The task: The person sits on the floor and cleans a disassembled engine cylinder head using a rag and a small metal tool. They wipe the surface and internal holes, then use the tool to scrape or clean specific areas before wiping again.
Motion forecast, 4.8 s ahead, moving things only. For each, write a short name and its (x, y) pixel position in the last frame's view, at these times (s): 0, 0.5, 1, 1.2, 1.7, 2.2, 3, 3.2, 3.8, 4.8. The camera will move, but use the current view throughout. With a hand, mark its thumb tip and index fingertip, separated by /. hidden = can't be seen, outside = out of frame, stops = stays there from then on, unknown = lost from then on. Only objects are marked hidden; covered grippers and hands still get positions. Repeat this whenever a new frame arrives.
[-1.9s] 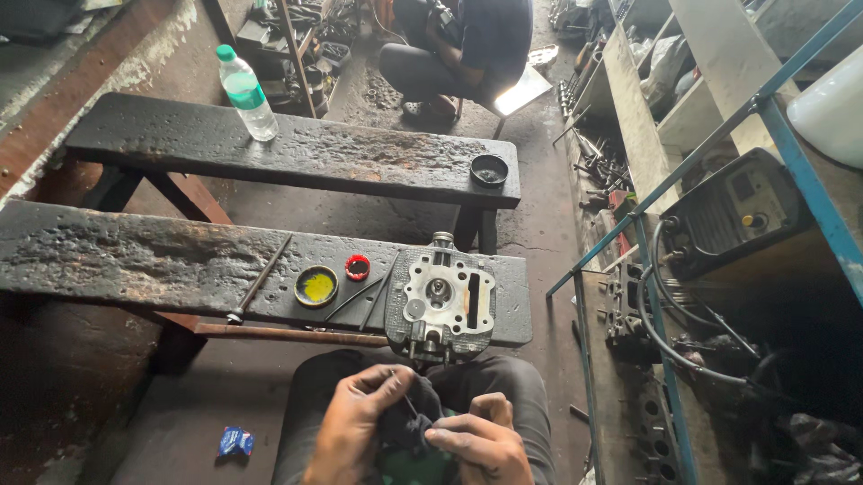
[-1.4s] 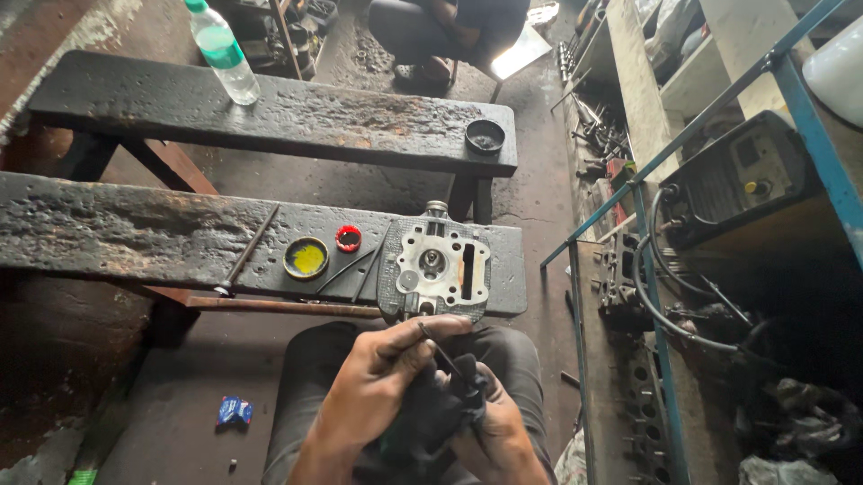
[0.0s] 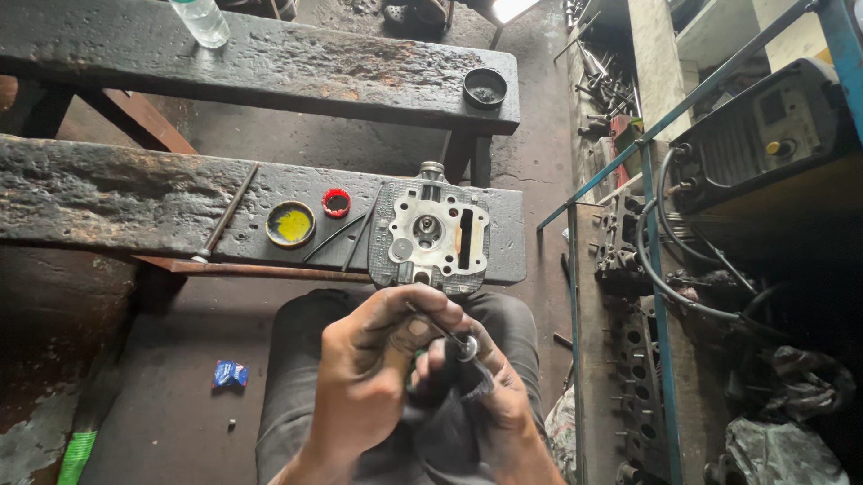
metal engine valve: (445, 331) (438, 352) (442, 364) (439, 355) (429, 355) (433, 356) (372, 277) (325, 243) (334, 250) (334, 250)
dark rag: (448, 420) (461, 442) (464, 455) (464, 452) (453, 452) (460, 448) (450, 394) (467, 388) (466, 357) (440, 353)
left hand: (425, 324)/(438, 311) (441, 342)/(436, 336) (445, 346)/(436, 327) (431, 344)/(444, 329) (435, 351)/(402, 330) (431, 337)/(440, 317) (373, 274)/(351, 264) (337, 237)/(321, 226) (363, 265)/(331, 247) (403, 314)/(388, 314)
right hand: (473, 366)/(453, 325) (458, 385)/(446, 349) (472, 414)/(433, 371) (461, 394)/(433, 352) (448, 389)/(441, 357) (445, 381)/(425, 370) (462, 352)/(445, 312) (482, 344)/(469, 333) (486, 341)/(479, 348) (505, 346)/(487, 351)

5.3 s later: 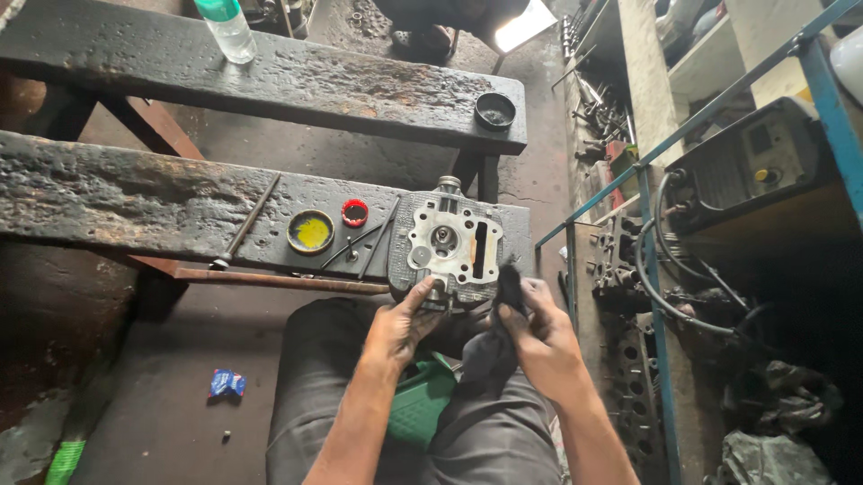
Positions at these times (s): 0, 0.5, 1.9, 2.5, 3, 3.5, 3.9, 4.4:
dark rag: (494, 337) (442, 301) (439, 302) (504, 348) (445, 305) (462, 376) (440, 300) (438, 314)
engine cylinder head: (448, 245) (441, 255) (445, 268) stops
left hand: (426, 285)/(434, 288) (427, 313)/(430, 305) (435, 328)/(428, 308) (435, 326)/(431, 309) (436, 327)/(433, 311) (433, 327)/(433, 314) (431, 327)/(430, 312) (427, 325)/(430, 312)
right hand: (502, 312)/(499, 280) (432, 281)/(435, 276) (452, 326)/(455, 319) (500, 336)/(483, 323) (457, 325)/(460, 319) (477, 370)/(465, 345) (438, 311)/(441, 306) (445, 309)/(437, 306)

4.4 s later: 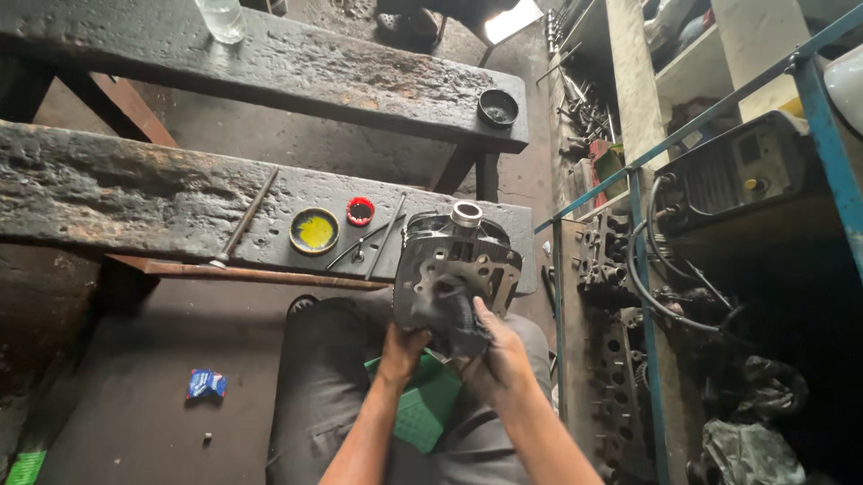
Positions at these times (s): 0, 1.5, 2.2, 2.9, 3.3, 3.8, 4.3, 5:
dark rag: (456, 321) (492, 352) (468, 376) (541, 377) (513, 373) (458, 297) (482, 340) (450, 348)
engine cylinder head: (456, 272) (464, 268) (454, 254) (454, 254) (453, 257) (460, 272) (447, 269) (455, 276)
left hand: (427, 326)/(431, 313) (445, 327)/(444, 316) (472, 356)/(481, 377) (450, 316)/(449, 313) (440, 315)/(443, 310) (433, 335)/(431, 314) stops
right hand: (463, 316)/(454, 313) (506, 370)/(478, 347) (466, 397)/(457, 364) (555, 364)/(533, 352) (513, 352)/(499, 338) (456, 308)/(461, 308) (472, 301)/(459, 304) (458, 309)/(445, 315)

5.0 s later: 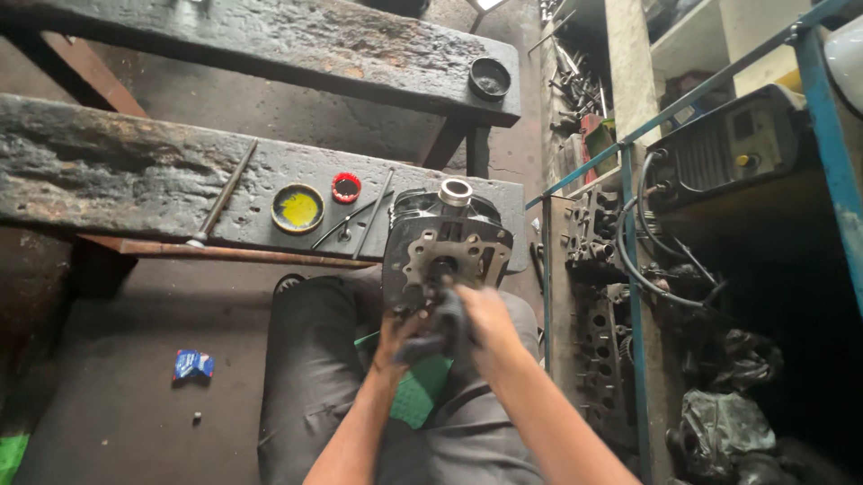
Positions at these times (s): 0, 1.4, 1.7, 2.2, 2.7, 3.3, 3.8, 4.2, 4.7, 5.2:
dark rag: (442, 327) (463, 302) (447, 286) (455, 385) (422, 360) hidden hidden hidden hidden hidden
engine cylinder head: (446, 253) (449, 260) (443, 258) (445, 247) (435, 227) stops
green plastic jerry can: (415, 385) (415, 385) (415, 385) (415, 385) (417, 339) (404, 363) (391, 389) (385, 389) (380, 400) (386, 379)
left hand: (426, 314)/(422, 293) (426, 316)/(419, 300) (422, 318)/(418, 299) (427, 310)/(424, 297) (434, 302)/(432, 297) (401, 314)/(398, 299) (350, 312)/(340, 298) (389, 325)/(383, 306) (367, 321)/(358, 309) (368, 306)/(363, 295)
right hand: (450, 287)/(437, 294) (461, 306)/(457, 309) (445, 314)/(447, 316) (472, 352)/(452, 351) (426, 323)/(413, 326) (413, 331)/(410, 322) (386, 351)/(390, 346) (397, 367)/(397, 360) (407, 355)/(406, 346) (409, 328)/(405, 309)

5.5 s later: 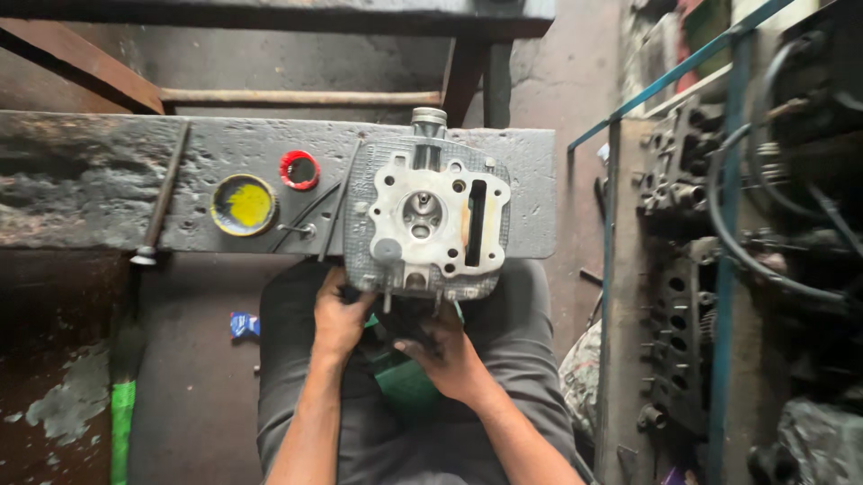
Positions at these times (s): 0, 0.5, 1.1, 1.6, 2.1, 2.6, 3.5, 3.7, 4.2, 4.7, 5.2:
metal engine valve: (295, 230) (295, 230) (295, 230) (295, 230) (295, 230) (295, 230) (295, 230) (295, 230) (361, 331) (358, 397) (301, 317)
dark rag: (411, 323) (465, 357) (445, 314) (448, 298) (436, 399) (395, 402) (400, 389) (447, 404) (379, 403) outside (553, 271)
engine cylinder head: (426, 218) (426, 218) (409, 236) (411, 241) (419, 241) stops
green plastic jerry can: (403, 377) (417, 350) stops
left hand: (373, 289)/(366, 273) (372, 360)/(321, 324) (409, 327)/(306, 269) (411, 325)/(306, 266) (388, 438)/(376, 351) (354, 478)/(334, 472) (331, 351)/(313, 350) (283, 281)/(244, 268) (241, 438)/(251, 439) outside (234, 341)/(244, 328)
right hand: (400, 345)/(410, 327) (444, 371)/(436, 351) (389, 284)/(406, 269) (402, 239)/(410, 252) (427, 452)/(403, 409) (401, 448)/(422, 443) (420, 449)/(432, 444) (497, 469)/(461, 416) (406, 434)/(397, 375) outside/(385, 476) (588, 251)/(597, 218)

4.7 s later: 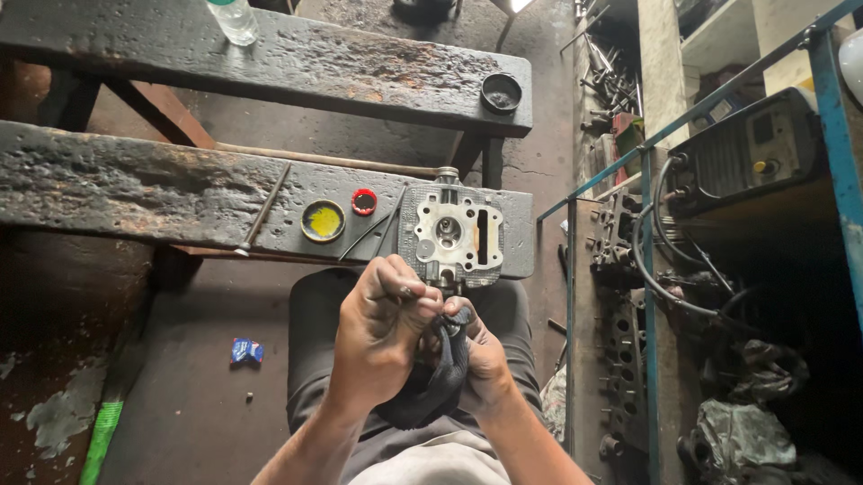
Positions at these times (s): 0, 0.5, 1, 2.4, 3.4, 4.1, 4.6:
metal engine valve: (421, 302) (348, 301) (341, 304) (349, 304) (350, 305) (351, 305) (363, 307)
dark rag: (434, 380) (528, 260) (518, 250) stops
left hand: (434, 301)/(416, 297) (330, 284)/(335, 279) (338, 292)/(333, 290) (339, 290)/(335, 288) (342, 290)/(337, 290) (342, 292)/(338, 291) (346, 289)/(351, 282)
right hand: (456, 336)/(451, 309) (547, 230)/(551, 216) (512, 136)/(510, 122) (500, 128)/(497, 118) (496, 128)/(494, 117) (491, 125)/(489, 114) (531, 193)/(506, 185)

